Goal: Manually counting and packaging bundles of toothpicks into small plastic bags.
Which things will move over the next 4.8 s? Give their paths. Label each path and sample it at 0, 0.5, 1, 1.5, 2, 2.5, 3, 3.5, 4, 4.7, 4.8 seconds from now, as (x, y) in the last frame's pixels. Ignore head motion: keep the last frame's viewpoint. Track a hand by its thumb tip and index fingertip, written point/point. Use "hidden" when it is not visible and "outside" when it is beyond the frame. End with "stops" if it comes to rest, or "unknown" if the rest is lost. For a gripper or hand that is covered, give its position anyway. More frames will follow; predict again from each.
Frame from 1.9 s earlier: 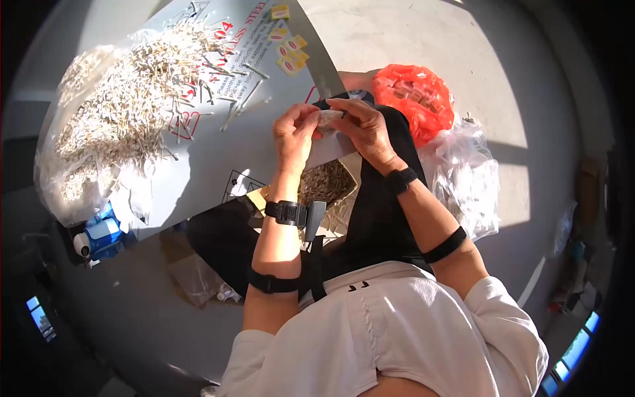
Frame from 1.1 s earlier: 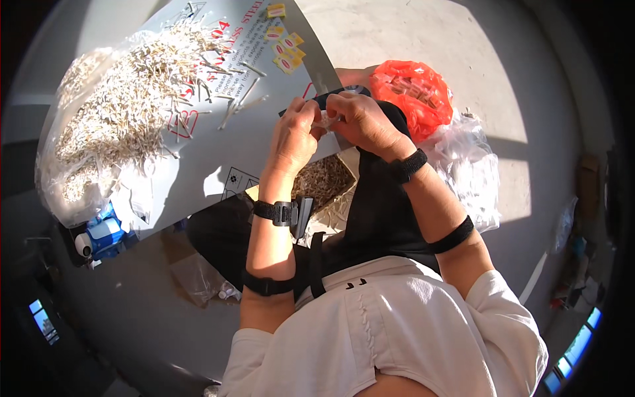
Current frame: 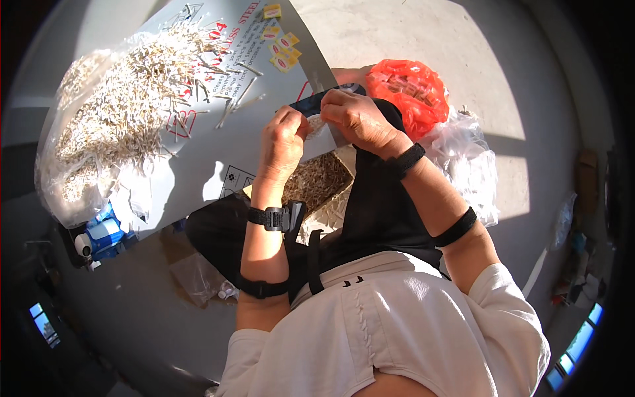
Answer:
small clear bag of cotton swabs: (315, 125) (312, 125) (315, 123) (314, 126) (310, 128) (308, 126) (305, 130) (306, 136) stops
left hand: (301, 128)/(300, 125) (302, 127)/(304, 122) (308, 129)/(315, 121) (304, 127)/(305, 123) (298, 124)/(295, 124) (293, 128)/(293, 131) (295, 135)/(289, 134) (302, 136)/(299, 121) (314, 130)/(309, 125) (293, 138)/(292, 139) (293, 138)/(292, 140)
right hand: (331, 122)/(324, 116) (320, 128)/(312, 125) (328, 120)/(330, 116) (330, 121)/(330, 116) (320, 120)/(325, 117) (329, 122)/(324, 117) (320, 129)/(324, 124) (324, 132)/(327, 128) (322, 135)/(324, 131) (329, 131)/(327, 128) (327, 132)/(327, 128)

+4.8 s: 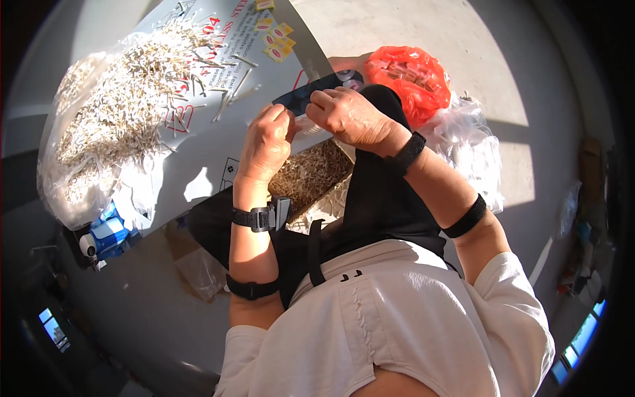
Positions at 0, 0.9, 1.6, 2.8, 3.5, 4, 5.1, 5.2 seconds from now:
small clear bag of cotton swabs: (305, 125) (299, 136) (299, 135) (297, 126) (295, 133) (287, 134) (296, 132) (295, 134)
left hand: (290, 127)/(288, 129) (284, 135)/(286, 126) (275, 142)/(281, 135) (281, 133)/(286, 129) (273, 139)/(278, 134) (281, 136)/(277, 131) (293, 134)/(290, 127) (290, 134)/(289, 126)
right hand: (324, 119)/(323, 115) (308, 130)/(309, 125) (306, 127)/(309, 126) (305, 127)/(306, 121) (302, 128)/(308, 123) (291, 136)/(294, 128) (302, 131)/(298, 120) (301, 131)/(298, 121)

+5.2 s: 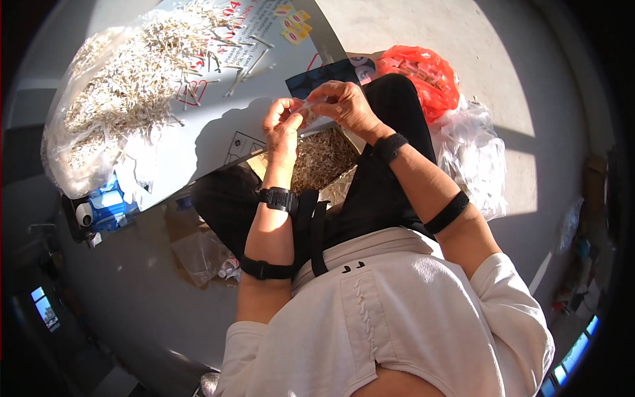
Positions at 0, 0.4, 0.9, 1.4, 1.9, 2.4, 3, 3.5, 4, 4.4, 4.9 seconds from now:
small clear bag of cotton swabs: (307, 112) (314, 111) (311, 105) (292, 111) (310, 134) (313, 140) (322, 130) (311, 125) (310, 129) (307, 118) (314, 119)
left hand: (302, 112)/(302, 104) (305, 111)/(303, 105) (275, 106)/(273, 119) (289, 108)/(292, 103) (337, 158)/(314, 111) (346, 153)/(321, 118) (336, 150)/(314, 111) (317, 135)/(303, 117) (326, 136)/(316, 117) (324, 132)/(312, 101) (305, 123)/(311, 105)
right hand: (314, 109)/(311, 100) (316, 106)/(318, 102) (325, 99)/(328, 97) (314, 132)/(322, 116) (316, 140)/(313, 115) (312, 146)/(308, 121) (318, 134)/(313, 109) (310, 128)/(305, 109) (309, 127)/(301, 106) (308, 116)/(303, 91) (308, 114)/(304, 96)

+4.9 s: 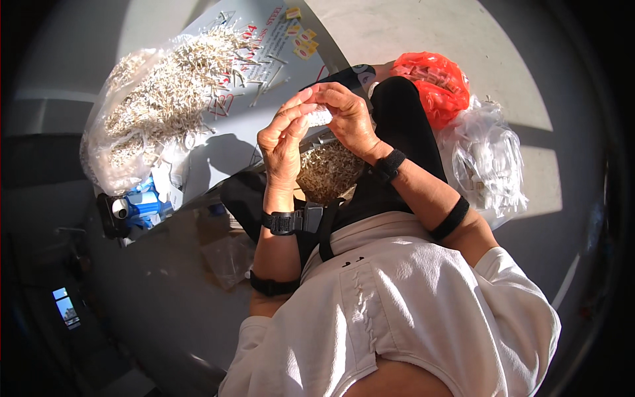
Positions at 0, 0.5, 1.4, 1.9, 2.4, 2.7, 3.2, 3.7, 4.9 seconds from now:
small clear bag of cotton swabs: (316, 117) (309, 121) (312, 122) (289, 162) (268, 196) (264, 205) (262, 210) (252, 225) (240, 203)
left hand: (306, 119)/(310, 104) (323, 128)/(313, 103) (323, 127)/(313, 110) (300, 168)/(285, 151) (277, 199)/(267, 188) (272, 208)/(258, 199) (271, 210)/(254, 202) (258, 222)/(246, 221) (238, 214)/(225, 211)
right hand: (313, 115)/(307, 100) (311, 118)/(305, 101) (310, 123)/(302, 107) (294, 163)/(280, 152) (276, 197)/(263, 189) (272, 204)/(259, 199) (273, 208)/(260, 203) (261, 226)/(253, 223) (254, 203)/(246, 190)

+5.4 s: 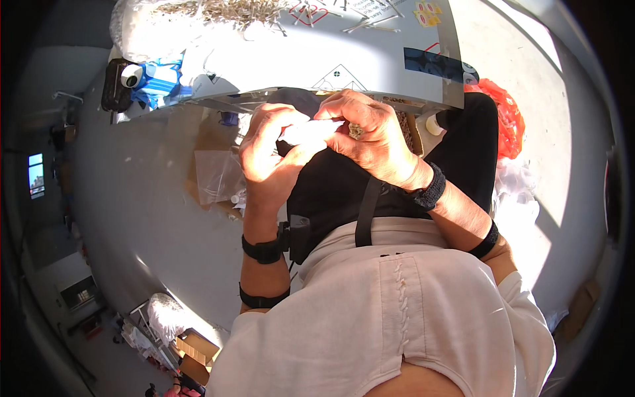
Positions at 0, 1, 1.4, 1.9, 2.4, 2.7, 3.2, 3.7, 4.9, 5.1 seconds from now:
small clear bag of cotton swabs: (311, 132) (377, 83) (396, 79) (399, 80) (401, 79) (395, 75) (395, 74) (399, 75) (399, 80) (397, 81)
left hand: (315, 137)/(300, 122) (379, 93)/(373, 71) (388, 84)/(392, 68) (387, 80)/(396, 74) (391, 81)/(396, 73) (390, 80)/(391, 67) (380, 72)/(384, 67) (390, 77)/(393, 72) (390, 77)/(390, 70) (389, 84)/(393, 76)
right hand: (322, 137)/(321, 121) (384, 92)/(384, 76) (403, 79)/(398, 71) (404, 80)/(401, 77) (402, 78)/(401, 76) (406, 76)/(404, 71) (403, 73)/(404, 72) (403, 75)/(406, 74) (404, 80)/(405, 75) (401, 83)/(402, 78)

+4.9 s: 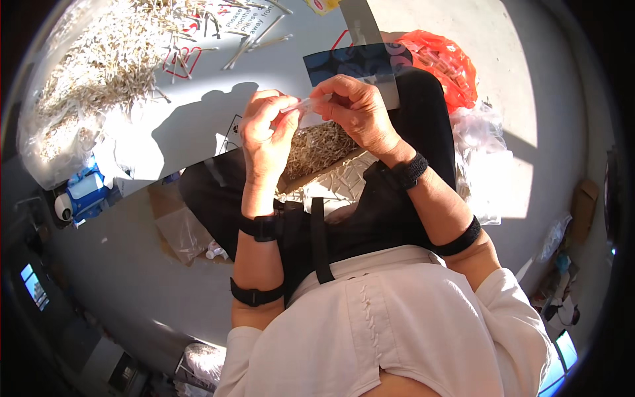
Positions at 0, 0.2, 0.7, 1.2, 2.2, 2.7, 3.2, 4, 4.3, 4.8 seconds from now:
small clear bag of cotton swabs: (309, 109) (307, 108) (306, 105) (302, 119) (343, 116) (330, 148) (337, 153) (450, 73) (469, 78) hidden
left hand: (296, 109)/(293, 102) (300, 114)/(300, 102) (304, 129)/(307, 121) (256, 116)/(275, 118) (334, 148)/(319, 105) (388, 180)/(357, 130) (383, 168)/(363, 134) (338, 127)/(308, 79) (345, 117)/(334, 91) (286, 133)/(281, 119)
right hand: (315, 107)/(314, 100) (313, 110)/(312, 102) (325, 124)/(329, 121) (333, 150)/(339, 148) (353, 139)/(368, 117) (340, 148)/(341, 128) (338, 150)/(336, 126) (453, 85)/(448, 84) (455, 81)/(449, 80) (426, 62)/(418, 58)

